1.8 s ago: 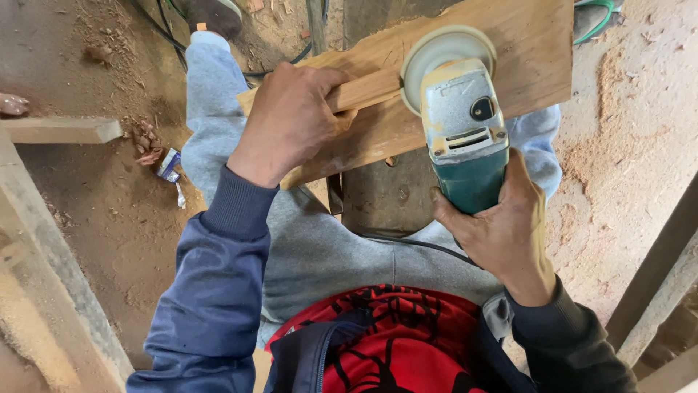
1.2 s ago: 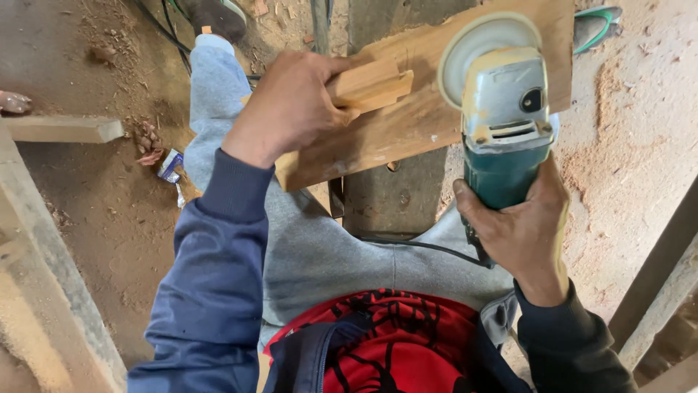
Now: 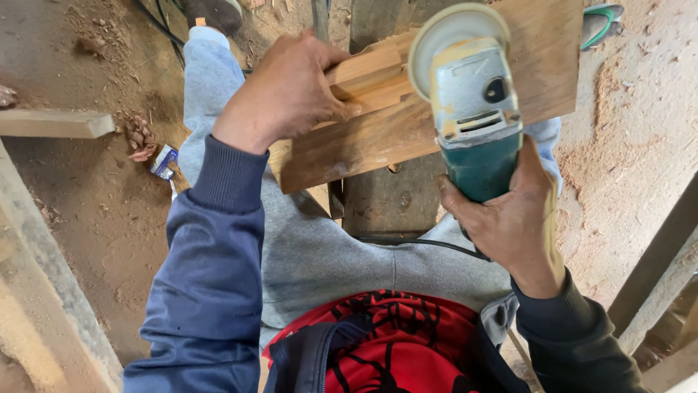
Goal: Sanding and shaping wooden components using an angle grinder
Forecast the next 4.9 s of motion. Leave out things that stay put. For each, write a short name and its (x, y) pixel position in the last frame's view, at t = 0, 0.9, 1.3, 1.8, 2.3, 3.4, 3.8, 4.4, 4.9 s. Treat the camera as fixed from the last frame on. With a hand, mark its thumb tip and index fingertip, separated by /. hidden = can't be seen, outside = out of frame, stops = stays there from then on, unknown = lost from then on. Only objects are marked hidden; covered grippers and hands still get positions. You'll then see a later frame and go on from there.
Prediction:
teal and silver angle grinder: (474, 115) (482, 132) (475, 137) (519, 133) (476, 127) (486, 128) (505, 173) (474, 174) (508, 171)
small wooden block with tenon: (358, 83) (362, 96) (361, 108) (365, 105) (361, 89) (360, 90) (373, 132) (375, 132) (380, 136)
left hand: (361, 117)/(357, 83) (352, 112)/(374, 72) (337, 112)/(363, 96) (359, 118)/(360, 107) (368, 107)/(376, 71) (357, 110)/(377, 61) (351, 153)/(380, 106) (349, 147)/(382, 110) (349, 145)/(383, 117)
right hand: (442, 181)/(488, 149) (453, 199)/(495, 170) (450, 207)/(495, 177) (471, 202)/(524, 151) (449, 198)/(494, 169) (451, 196)/(495, 154) (469, 237)/(514, 192) (453, 237)/(494, 214) (473, 236)/(514, 202)

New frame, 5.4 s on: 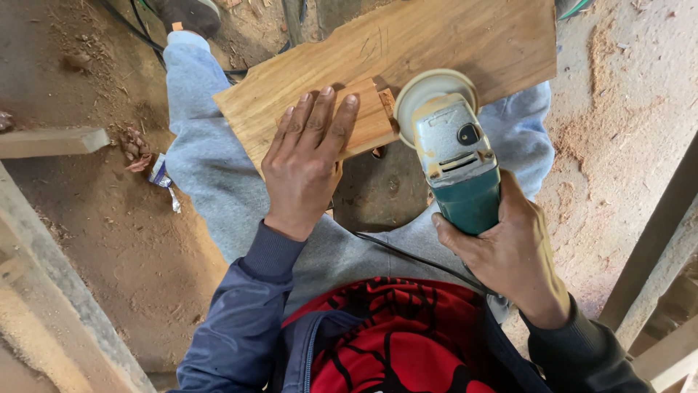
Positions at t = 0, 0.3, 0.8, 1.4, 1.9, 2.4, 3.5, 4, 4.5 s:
teal and silver angle grinder: (454, 153) (478, 143) (450, 151) (476, 140) (459, 141) (462, 116) (457, 122) (455, 114) (468, 100)
small wooden block with tenon: (351, 121) (352, 122) (351, 124) (351, 123) (355, 106) (352, 145) (370, 107) (372, 106) (359, 88)
left hand: (321, 136)/(352, 99) (331, 126)/(352, 101) (331, 128)/(352, 103) (341, 134)/(354, 106) (340, 119)/(362, 89) (346, 185)/(334, 107) (365, 134)/(357, 79) (366, 134)/(363, 74) (359, 126)/(352, 48)
right hand: (439, 220)/(474, 193) (451, 212)/(490, 182) (438, 218)/(472, 188) (451, 209)/(485, 180) (442, 209)/(474, 179) (531, 92)/(547, 72) (441, 185)/(482, 140) (439, 182)/(482, 136) (444, 168)/(484, 133)

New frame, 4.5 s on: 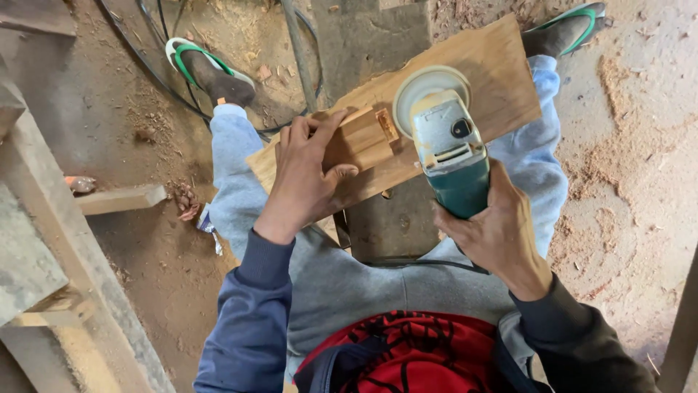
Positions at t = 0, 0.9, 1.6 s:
teal and silver angle grinder: (447, 144) (429, 147) (566, 168)
left hand: (357, 173)/(345, 111) (358, 170)/(345, 112) (348, 174)/(309, 138)
right hand: (432, 205)/(468, 172) (418, 200)/(454, 167) (518, 218)/(545, 201)

